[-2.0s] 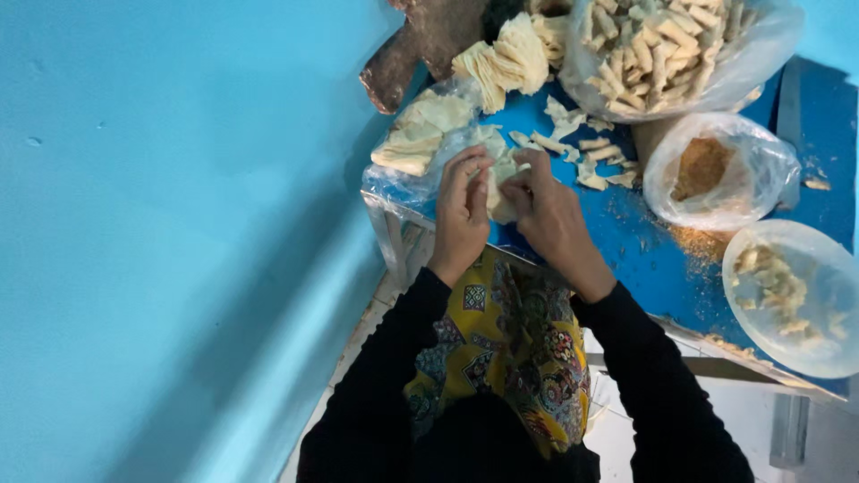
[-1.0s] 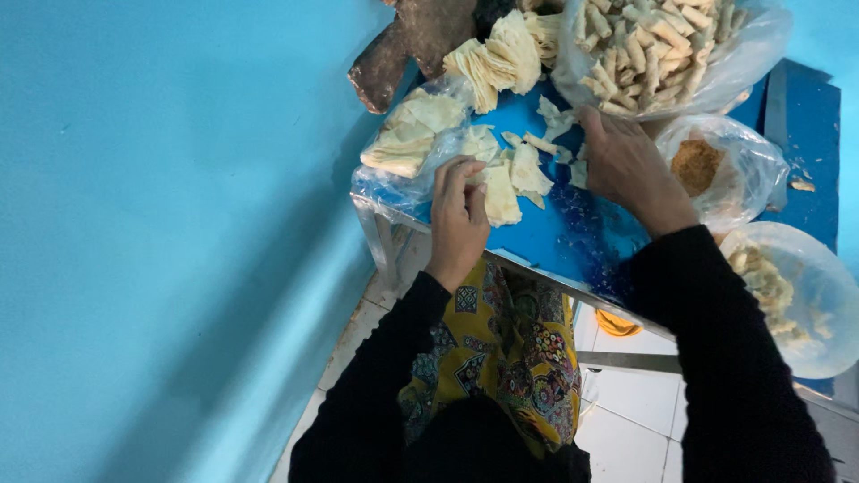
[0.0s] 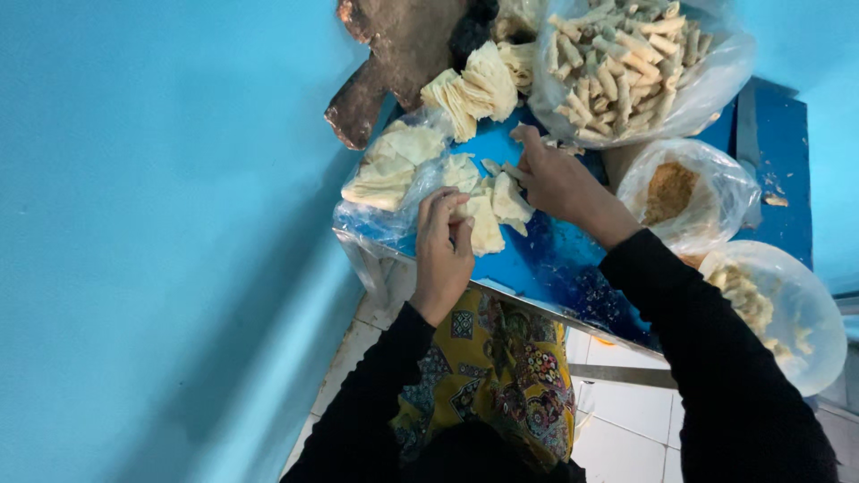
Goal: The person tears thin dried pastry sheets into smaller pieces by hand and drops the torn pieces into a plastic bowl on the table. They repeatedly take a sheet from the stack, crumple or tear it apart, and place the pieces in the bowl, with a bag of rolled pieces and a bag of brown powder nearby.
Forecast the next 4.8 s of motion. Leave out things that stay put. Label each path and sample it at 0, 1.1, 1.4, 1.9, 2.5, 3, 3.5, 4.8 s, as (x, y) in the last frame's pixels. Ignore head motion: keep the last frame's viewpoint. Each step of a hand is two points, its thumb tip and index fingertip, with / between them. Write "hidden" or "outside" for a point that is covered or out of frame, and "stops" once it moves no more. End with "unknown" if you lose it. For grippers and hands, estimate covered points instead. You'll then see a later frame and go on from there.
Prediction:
large clear plastic bag of pastry rolls: (638, 67) (663, 15) outside (662, 7) outside outside stops
thin pastry wrapper: hidden hidden hidden hidden hidden (481, 208) (474, 201) (625, 188)
left hand: (469, 220)/(467, 196) (581, 38)/(581, 66) outside/(571, 31) (582, 36)/(573, 64) (599, 12)/(589, 27) (456, 192)/(451, 184) (459, 228)/(465, 212) (473, 211)/(470, 194)
right hand: (521, 174)/(518, 134) (583, 59)/outside outside (715, 36)/outside (776, 3)/outside (529, 210)/(533, 178) (479, 228)/(497, 180) (641, 214)/(667, 187)

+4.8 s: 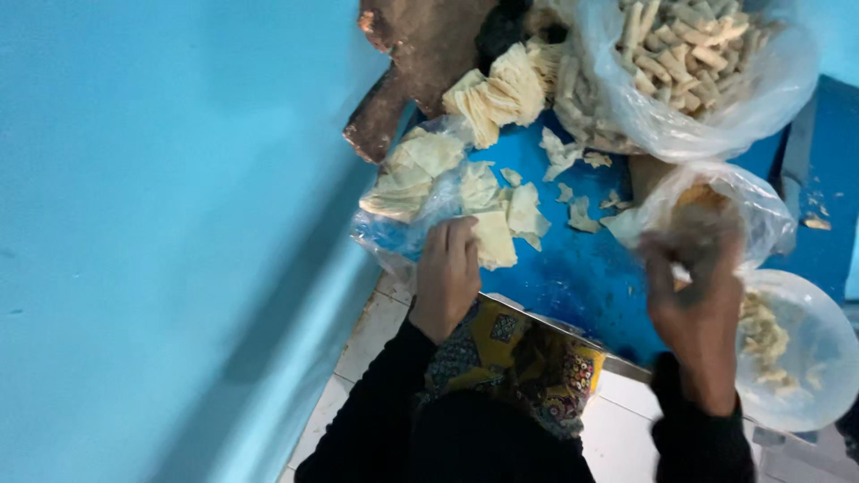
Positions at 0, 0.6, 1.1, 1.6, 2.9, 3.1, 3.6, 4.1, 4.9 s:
thin pastry wrapper: (627, 228) (581, 297) (579, 295) (574, 294) (573, 285) (576, 290) (582, 287) (580, 276) (580, 274)
left hand: (476, 239)/(474, 223) (561, 322)/(559, 297) (549, 319)/(550, 306) (543, 314)/(548, 305) (548, 293)/(536, 287) (549, 292)/(537, 288) (561, 314)/(571, 295) (556, 292)/(570, 284) (566, 283)/(562, 283)
right hand: (641, 254)/(667, 232) (623, 301)/(600, 282) (616, 290)/(593, 255) (608, 293)/(591, 260) (582, 321)/(580, 287) (611, 306)/(622, 276) (611, 303)/(619, 270) (586, 306)/(588, 261) (587, 289)/(589, 240)

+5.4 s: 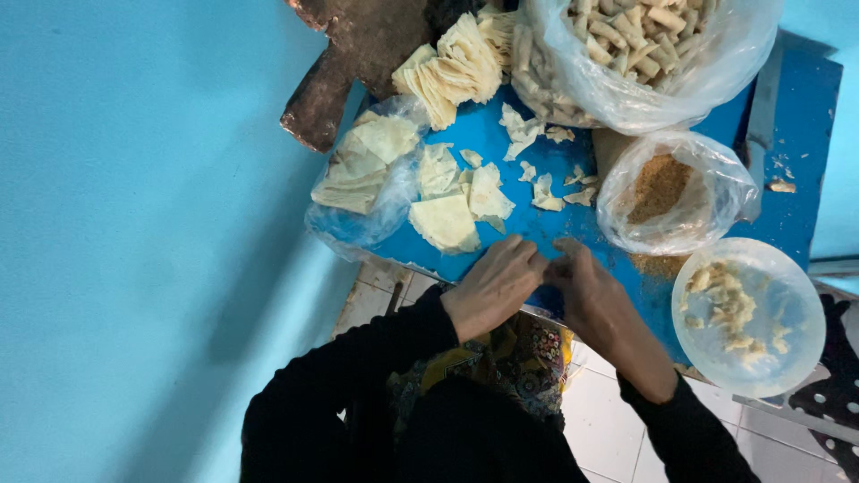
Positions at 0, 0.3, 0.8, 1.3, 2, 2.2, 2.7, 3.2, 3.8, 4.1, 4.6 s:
thin pastry wrapper: (548, 268) (544, 267) (545, 257) (685, 65) hidden hidden hidden hidden hidden hidden hidden
thin pastry wrapper: hidden hidden hidden (460, 223) (461, 221) (469, 197) (491, 200) (532, 276) (529, 279) (529, 279) (537, 282)
left hand: (528, 277)/(529, 267) (525, 294)/(529, 283) (546, 273)/(530, 215) (454, 232)/(444, 203) (459, 222)/(441, 201) (462, 218)/(444, 196) (449, 217)/(439, 194) (518, 312)/(521, 282) (649, 322)/(671, 304) (660, 332)/(673, 324) (526, 311)/(516, 288)
right hand: (566, 281)/(562, 243) (565, 294)/(562, 256) (546, 290)/(554, 228) (649, 143)/(656, 105) (483, 215)/(483, 167) (475, 228)/(479, 174) (509, 209)/(518, 167) (565, 314)/(568, 278) (725, 326)/(715, 290) (725, 336)/(699, 314) (608, 304)/(569, 265)

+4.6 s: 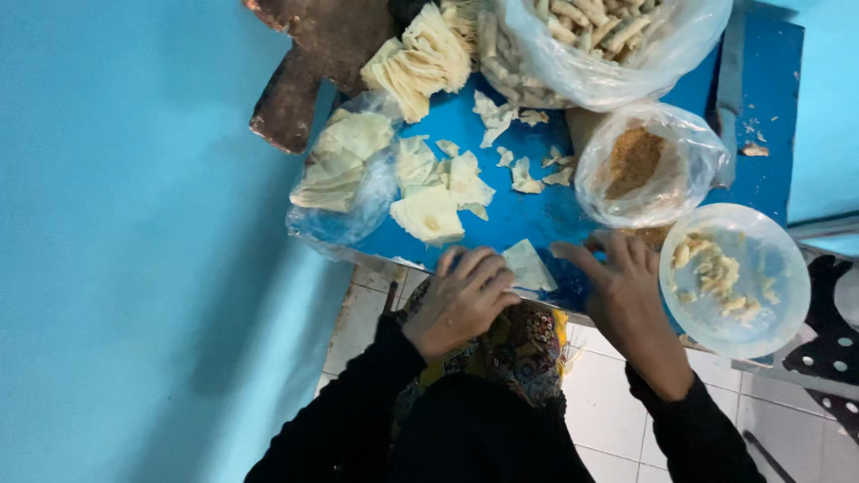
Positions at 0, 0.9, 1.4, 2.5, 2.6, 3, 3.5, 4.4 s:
left hand: (519, 297)/(508, 274) (514, 294)/(514, 278) (509, 293)/(510, 283) (505, 292)/(511, 278) (509, 297)/(516, 278) (507, 301)/(520, 282) (523, 275)/(523, 261) (511, 273)/(509, 264)
right hand: (600, 282)/(558, 247) (656, 205)/(643, 182) (616, 165)/(627, 148) (558, 285)/(561, 263) (558, 290)/(562, 258) (547, 286)/(548, 260) (537, 277)/(534, 240) (546, 273)/(536, 247)

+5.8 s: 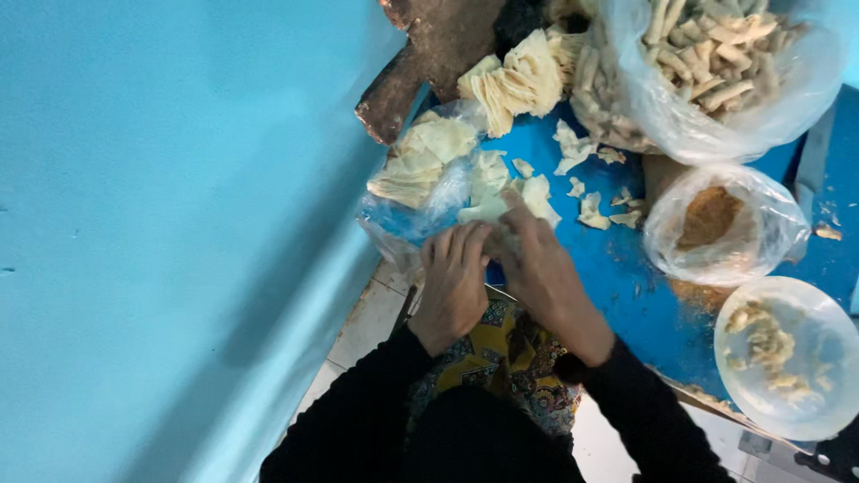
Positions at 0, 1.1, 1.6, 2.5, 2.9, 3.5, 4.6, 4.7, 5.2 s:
thin pastry wrapper: (494, 228) (559, 312) (560, 311) (559, 311) (552, 307) (552, 306) (552, 304) (552, 301) (549, 288)
left hand: (480, 261)/(484, 229) (525, 322)/(541, 314) (532, 319)/(543, 312) (528, 318)/(534, 313) (522, 324)/(536, 313) (536, 322)/(529, 312) (531, 328)/(542, 309) (534, 329)/(542, 315) (539, 308)/(547, 300)
right hand: (509, 251)/(514, 195) (590, 314)/(560, 286) (695, 285)/(672, 253) (637, 269)/(652, 252) (570, 335)/(562, 309) (576, 341)/(576, 316) (572, 328)/(576, 312) (571, 331)/(583, 306) (562, 305)/(561, 260)

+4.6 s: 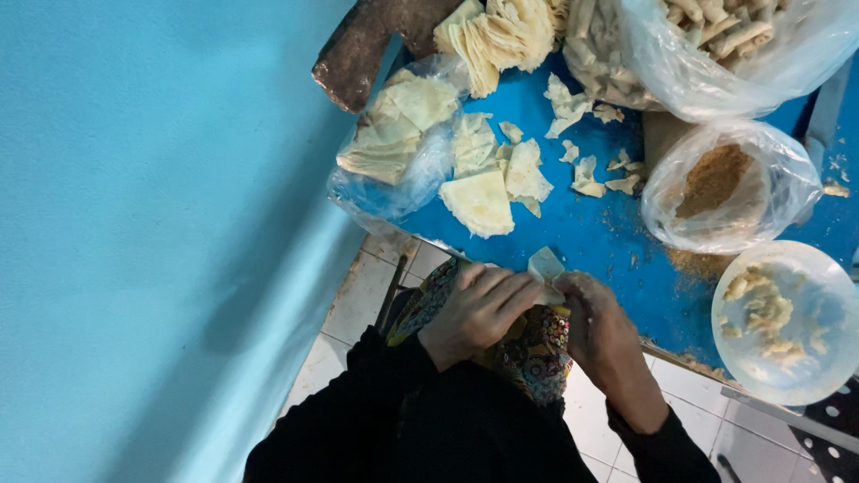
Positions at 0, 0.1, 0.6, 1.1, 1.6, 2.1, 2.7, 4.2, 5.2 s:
thin pastry wrapper: (546, 274) (546, 271) (544, 257) (548, 262) (545, 259) (546, 256) (552, 243) hidden hidden
thin pastry wrapper: hidden hidden hidden hidden hidden hidden (476, 195) (553, 274) (549, 270)
left hand: (525, 301)/(536, 281) (528, 302)/(537, 288) (533, 279)/(542, 270) (536, 276)/(538, 268) (525, 284)/(535, 269) (526, 279)/(537, 262) (551, 270)/(535, 207) (527, 310)/(538, 283) (681, 375)/(701, 364)
right hand: (568, 298)/(573, 283) (567, 302)/(580, 276) (557, 275)/(556, 228) (558, 277)/(563, 242) (570, 292)/(556, 250) (560, 277)/(556, 237) (546, 287)/(563, 216) (787, 347)/(771, 321) (762, 338)/(741, 307)

